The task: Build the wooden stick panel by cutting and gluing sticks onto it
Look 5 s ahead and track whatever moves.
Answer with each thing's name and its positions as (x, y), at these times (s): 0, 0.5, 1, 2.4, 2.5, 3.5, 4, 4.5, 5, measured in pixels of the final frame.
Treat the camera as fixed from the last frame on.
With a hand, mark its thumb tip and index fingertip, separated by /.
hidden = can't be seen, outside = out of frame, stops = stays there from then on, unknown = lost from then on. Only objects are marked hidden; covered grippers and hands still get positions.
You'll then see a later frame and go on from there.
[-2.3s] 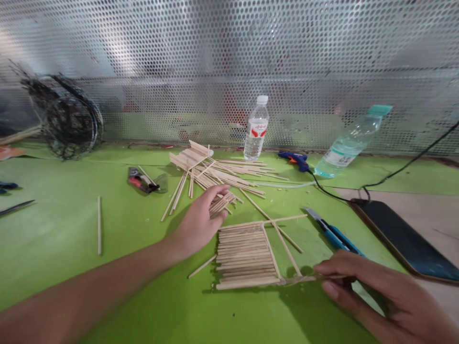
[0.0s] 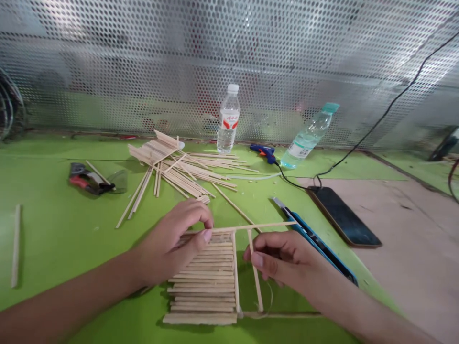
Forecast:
wooden stick panel: (208, 274) (208, 274) (208, 276) (205, 247) (204, 246) (203, 223) (200, 214) (187, 197) (203, 224)
left hand: (210, 230)/(210, 237) (209, 228)/(210, 235) (208, 230)/(210, 238) (201, 208)/(205, 216) (200, 207)/(205, 216) (190, 194)/(194, 203) (184, 189)/(187, 191) (168, 181)/(171, 184) (183, 194)/(187, 199)
right hand: (245, 260)/(254, 271) (243, 258)/(252, 268) (244, 258)/(251, 266) (259, 317)/(225, 276) (256, 300)/(229, 277) (306, 216)/(306, 248) (455, 197)/(426, 211) (268, 234)/(248, 221) (245, 237)/(231, 235)

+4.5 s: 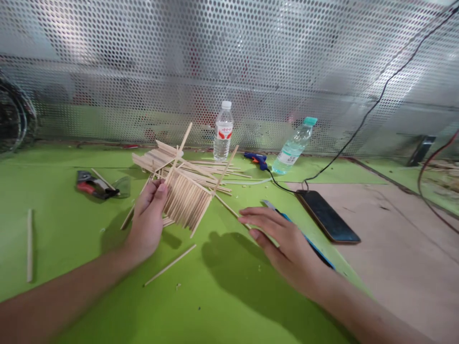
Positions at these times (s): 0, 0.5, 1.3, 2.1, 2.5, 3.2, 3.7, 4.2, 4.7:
wooden stick panel: (186, 200) (200, 222) (210, 242) (193, 208) (196, 210) stops
long wooden stick: (229, 209) (229, 209) (229, 209) (229, 209) (235, 215) (235, 198) stops
left hand: (170, 185)/(172, 188) (183, 196)/(186, 200) (207, 225)/(210, 214) (179, 192)/(179, 188) (182, 192)/(182, 190) (182, 192)/(183, 191) (183, 192)/(183, 192) (185, 194)/(184, 190) (187, 195)/(183, 190)
right hand: (256, 230)/(239, 219) (237, 234)/(225, 233) (242, 235)/(229, 239) (247, 240)/(229, 227) (269, 243)/(239, 242) (272, 251)/(248, 261) (266, 267)/(262, 280) (268, 266)/(253, 274) (261, 248)/(250, 252)

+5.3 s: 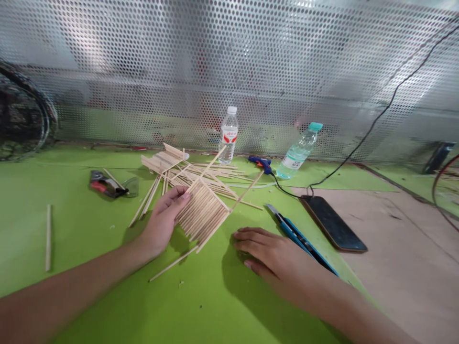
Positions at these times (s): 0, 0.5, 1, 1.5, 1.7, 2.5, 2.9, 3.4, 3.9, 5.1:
thin glue strands: hidden hidden (244, 253) (248, 248) (248, 246) (245, 248) (246, 247) (249, 259) (251, 267) (257, 288)
right hand: (248, 258)/(231, 251) (246, 250)/(234, 225) (258, 236)/(236, 225) (267, 237)/(238, 228) (270, 239)/(239, 223) (260, 235)/(241, 235) (248, 232)/(245, 239) (266, 259)/(261, 271) (270, 268)/(265, 283) (273, 274)/(268, 280)

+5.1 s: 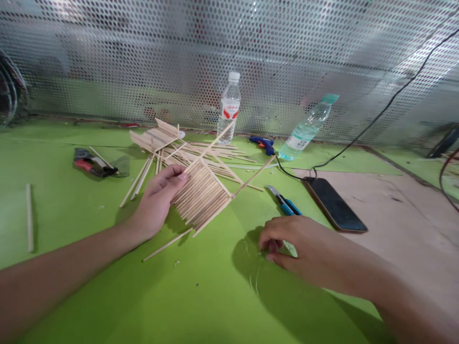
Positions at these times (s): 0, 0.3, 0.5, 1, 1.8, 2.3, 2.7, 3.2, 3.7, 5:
thin glue strands: (255, 266) (253, 263) (253, 265) (250, 234) (250, 236) (234, 242) (238, 240) (243, 235) (237, 244) (252, 215)
right hand: (271, 253)/(267, 258) (267, 250)/(265, 259) (267, 248)/(265, 260) (275, 232)/(250, 238) (268, 227)/(258, 235) (254, 240)/(231, 240) (251, 231)/(236, 234) (262, 230)/(232, 230) (264, 242)/(237, 241) (252, 208)/(250, 201)

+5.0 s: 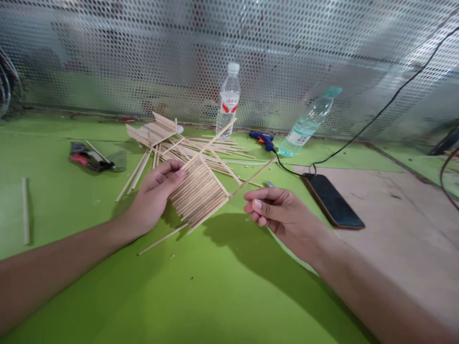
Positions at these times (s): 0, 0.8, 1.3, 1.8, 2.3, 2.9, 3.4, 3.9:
wooden stick panel: (200, 192) (201, 191) (199, 180) stops
thin glue strands: (250, 210) (250, 208) (260, 207) (259, 210) (257, 203) (256, 206) (255, 208) (249, 209)
right hand: (249, 204)/(247, 197) (249, 205)/(247, 193) (257, 203)/(256, 196) (257, 197)/(259, 206) (256, 202)/(254, 190) unknown

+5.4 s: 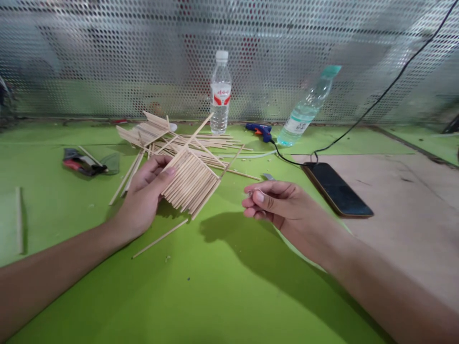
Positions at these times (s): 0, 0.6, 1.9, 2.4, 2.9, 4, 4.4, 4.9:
thin glue strands: (250, 196) (239, 210) (247, 202) hidden hidden (246, 207) (257, 219) hidden
right hand: (251, 193)/(247, 191) (246, 207)/(239, 214) (257, 200)/(244, 205) (267, 210)/(240, 213) (260, 210)/(242, 217) (246, 203)/(239, 209) (253, 200)/(253, 200) (250, 197)/(253, 200)

